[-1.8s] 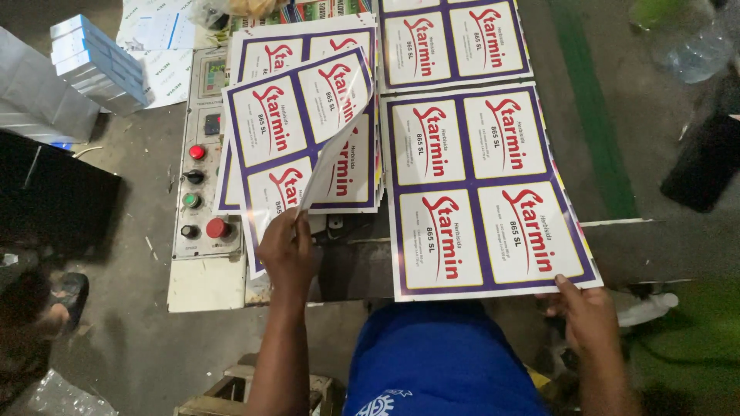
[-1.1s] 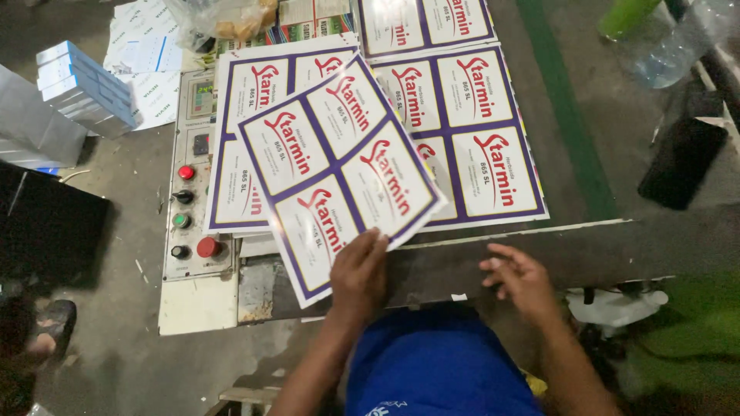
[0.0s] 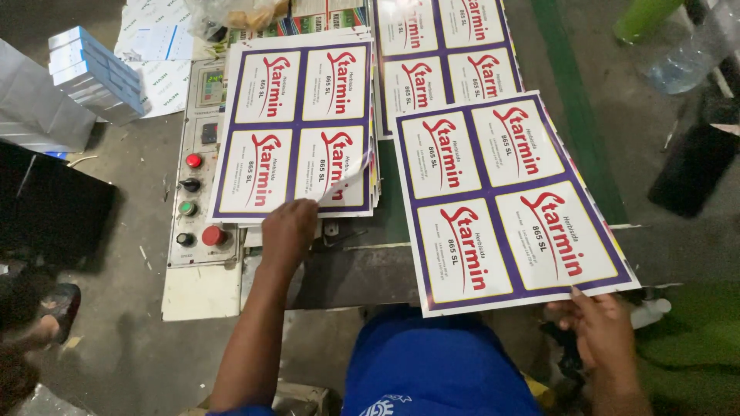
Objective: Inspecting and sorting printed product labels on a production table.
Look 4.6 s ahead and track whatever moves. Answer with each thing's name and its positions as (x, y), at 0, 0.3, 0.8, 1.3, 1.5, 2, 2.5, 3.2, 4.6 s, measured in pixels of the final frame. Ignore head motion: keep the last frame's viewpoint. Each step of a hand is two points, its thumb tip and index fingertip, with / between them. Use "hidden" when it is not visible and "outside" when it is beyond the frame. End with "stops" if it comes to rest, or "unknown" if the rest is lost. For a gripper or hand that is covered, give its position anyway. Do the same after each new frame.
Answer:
Starmin label sheet: (499, 196) (493, 194) (469, 168) (460, 117) (460, 117) (460, 117) (460, 117) (460, 117) hidden
Starmin label sheet: (297, 126) (293, 117) (309, 146) (354, 186) (375, 186) (471, 195) (487, 195) (468, 154) (452, 33)
Starmin label sheet: hidden hidden (295, 106) (295, 106) (295, 106) (295, 106) (305, 112) (307, 133) (491, 183)
Starmin label sheet: hidden hidden hidden hidden hidden hidden hidden (346, 169) (300, 114)
left hand: (313, 211)/(313, 210) (315, 203)/(311, 203) (330, 223)/(326, 217) (422, 271)/(425, 254) (445, 285)/(445, 264) (341, 230)/(325, 203) (311, 192)/(303, 195) (285, 198)/(281, 197) (313, 199)/(311, 196)
right hand: (574, 290)/(569, 280) (563, 291)/(558, 283) (528, 254)/(525, 248) (467, 272)/(460, 256) (462, 262)/(455, 259) (566, 284)/(562, 278) (575, 293)/(573, 283) (546, 238)/(543, 231) (579, 280)/(576, 274)

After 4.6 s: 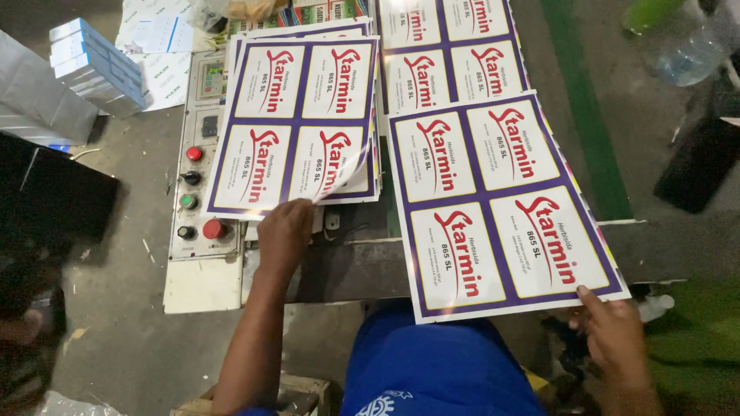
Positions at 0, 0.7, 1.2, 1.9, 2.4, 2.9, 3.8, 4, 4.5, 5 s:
Starmin label sheet: (491, 199) (479, 190) (467, 87) (467, 87) (467, 87) (467, 87) (467, 87) hidden hidden hidden
Starmin label sheet: (296, 122) (315, 161) (359, 229) (462, 212) (504, 212) (486, 202) (472, 68) stops
Starmin label sheet: hidden (299, 128) (299, 128) (299, 128) (305, 134) (310, 156) (372, 241) (388, 240) (494, 216) (491, 216)
left hand: (311, 207)/(308, 205) (320, 227)/(316, 224) (409, 287)/(406, 278) (345, 227)/(326, 203) (312, 205)/(309, 207) (294, 203)/(290, 202) (442, 305)/(443, 286) (443, 304)/(436, 283) (330, 228)/(320, 210) (310, 210)/(306, 215)
right hand: (582, 289)/(579, 282) (550, 267)/(546, 263) (509, 296)/(502, 278) (553, 295)/(547, 288) (589, 307)/(591, 295) (562, 283)/(559, 276) (462, 284)/(450, 279) (481, 281)/(474, 279) (579, 304)/(575, 295) (568, 310)/(565, 301)

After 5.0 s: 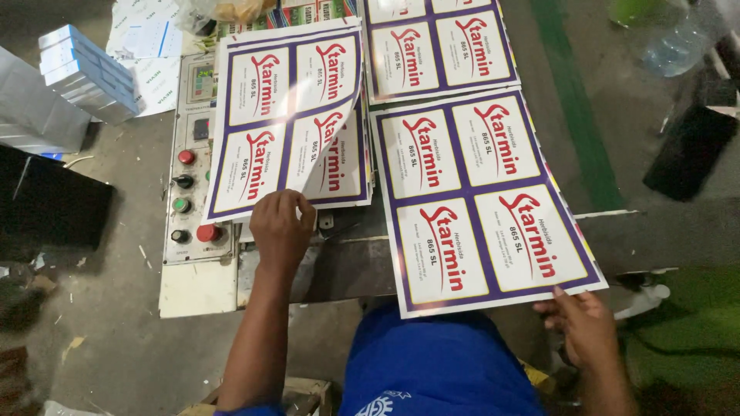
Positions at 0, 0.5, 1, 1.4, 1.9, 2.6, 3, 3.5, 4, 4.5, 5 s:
Starmin label sheet: (473, 193) (461, 158) (439, 34) (439, 34) (439, 34) (439, 34) (439, 34) (439, 34) hidden hidden hidden
Starmin label sheet: (288, 120) (300, 155) (354, 207) (411, 204) (487, 201) (472, 184) (423, 62) stops
Starmin label sheet: hidden (285, 112) (285, 112) (285, 112) (288, 118) (285, 121) (313, 168) (379, 212) (461, 198) (478, 206) (458, 175)
Starmin label sheet: hidden hidden hidden hidden hidden hidden (285, 113) (285, 113) (285, 113) (285, 117) (283, 135)
left hand: (300, 197)/(296, 201) (318, 211)/(312, 211) (430, 294)/(428, 277) (356, 218)/(355, 209) (317, 202)/(318, 200) (293, 190)/(290, 188) (371, 243)/(369, 237) (447, 300)/(445, 283) (344, 217)/(330, 190) (314, 191)/(312, 193) (296, 195)/(292, 195)
right hand: (557, 292)/(554, 283) (542, 245)/(536, 237) (459, 266)/(449, 266) (522, 273)/(515, 268) (582, 294)/(578, 287) (543, 258)/(538, 253) (524, 270)/(520, 256) (473, 275)/(466, 273) (564, 280)/(559, 271) (579, 291)/(572, 283) (544, 240)/(540, 235)

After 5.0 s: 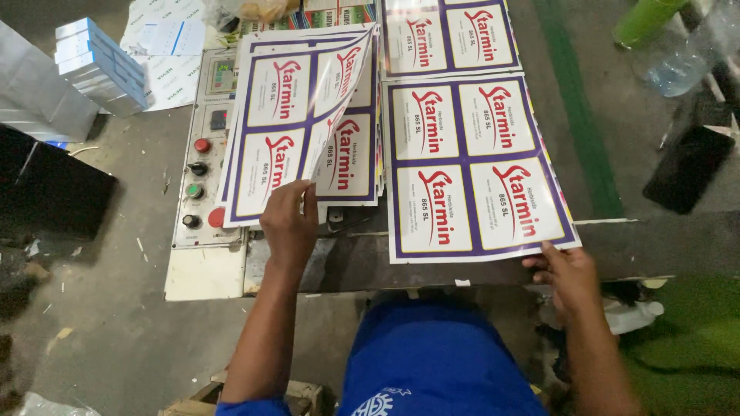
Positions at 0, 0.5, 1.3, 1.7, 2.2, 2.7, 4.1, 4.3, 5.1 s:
Starmin label sheet: (468, 162) (448, 46) (448, 46) (448, 46) (448, 46) (448, 46) hidden hidden hidden
Starmin label sheet: (304, 126) (360, 181) (474, 195) (485, 194) (471, 173) (442, 30) stops
Starmin label sheet: (349, 156) (349, 156) (349, 156) (300, 117) (325, 140) (369, 170) (473, 194) (471, 188) (456, 22)
Starmin label sheet: hidden hidden hidden hidden (312, 71) (312, 71) (298, 113) (295, 111) (361, 195)
left hand: (311, 186)/(307, 185) (426, 267)/(426, 253) (338, 212)/(331, 191) (308, 182)/(303, 183) (334, 199)/(329, 199) (416, 260)/(418, 248) (306, 179)/(304, 179) (305, 178)/(299, 180) (430, 269)/(429, 253)
right hand: (544, 244)/(541, 240) (475, 280)/(464, 268) (563, 283)/(559, 279) (572, 290)/(569, 283) (545, 262)/(542, 256) (493, 274)/(484, 262) (560, 289)/(557, 283) (552, 280)/(548, 273) (477, 271)/(467, 256)

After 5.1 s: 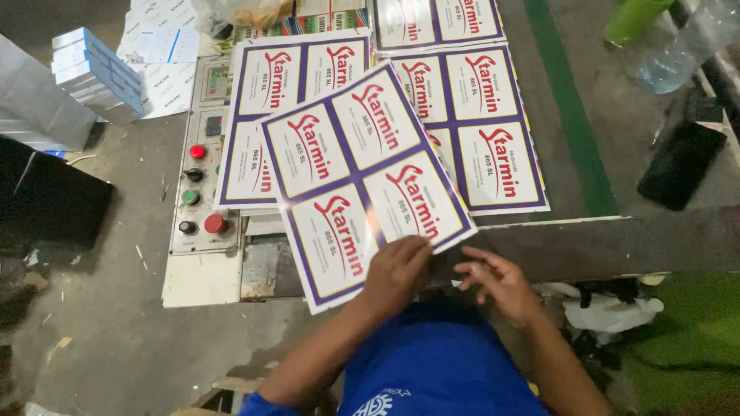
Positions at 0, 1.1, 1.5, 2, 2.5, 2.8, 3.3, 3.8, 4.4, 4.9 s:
Starmin label sheet: (357, 179) (484, 178) (469, 169) (461, 138) (454, 91) stops
Starmin label sheet: (295, 95) (297, 108) (302, 111) (295, 120) (288, 123) (356, 163) (432, 183) (472, 171) (458, 134) (451, 101)
Starmin label sheet: hidden hidden hidden (342, 131) (342, 131) (342, 131) (316, 143) (304, 124) (301, 142) (349, 171)
left hand: (427, 264)/(426, 248) (315, 185)/(312, 189) (314, 190)/(312, 189) (286, 170)/(281, 174) (303, 184)/(301, 181) (426, 262)/(428, 237) (384, 218)/(367, 193) (342, 233)/(325, 197) (304, 216)/(305, 204) (400, 268)/(411, 240)
right hand: (474, 266)/(464, 252) (575, 281)/(571, 273) (545, 274)/(541, 266) (534, 222)/(529, 219) (528, 216)/(530, 205) (456, 260)/(444, 244) (527, 258)/(521, 255) (555, 259)/(551, 256) (525, 207)/(522, 201) (458, 264)/(449, 252)

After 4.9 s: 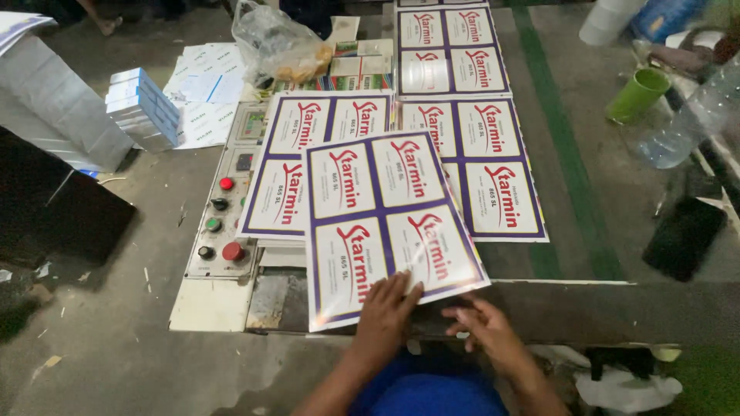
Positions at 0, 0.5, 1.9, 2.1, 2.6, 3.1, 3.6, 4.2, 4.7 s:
Starmin label sheet: (383, 214) (421, 207) outside outside outside outside hidden hidden hidden
Starmin label sheet: (310, 139) (310, 139) (443, 163) (438, 148) (435, 61) stops
Starmin label sheet: hidden hidden (316, 159) (314, 151) (355, 186) (395, 187) (478, 201) (466, 185) (451, 138)
Starmin label sheet: hidden hidden (354, 195) (354, 195) (354, 195) (354, 195) (335, 152) (326, 146) (325, 157)
left hand: (404, 311)/(417, 284) (399, 279)/(405, 255) (326, 207)/(322, 204) (322, 203)/(318, 200) (423, 261)/(421, 255) (377, 247)/(379, 240) (348, 239)/(348, 235) (333, 218)/(329, 215) (367, 234)/(368, 226)
right hand: (461, 313)/(452, 300) (514, 307)/(508, 299) (529, 274)/(527, 269) (519, 253)/(515, 257) (442, 274)/(436, 262) (492, 281)/(485, 279) (575, 314)/(569, 312) (556, 284)/(550, 281) (516, 255)/(513, 251)

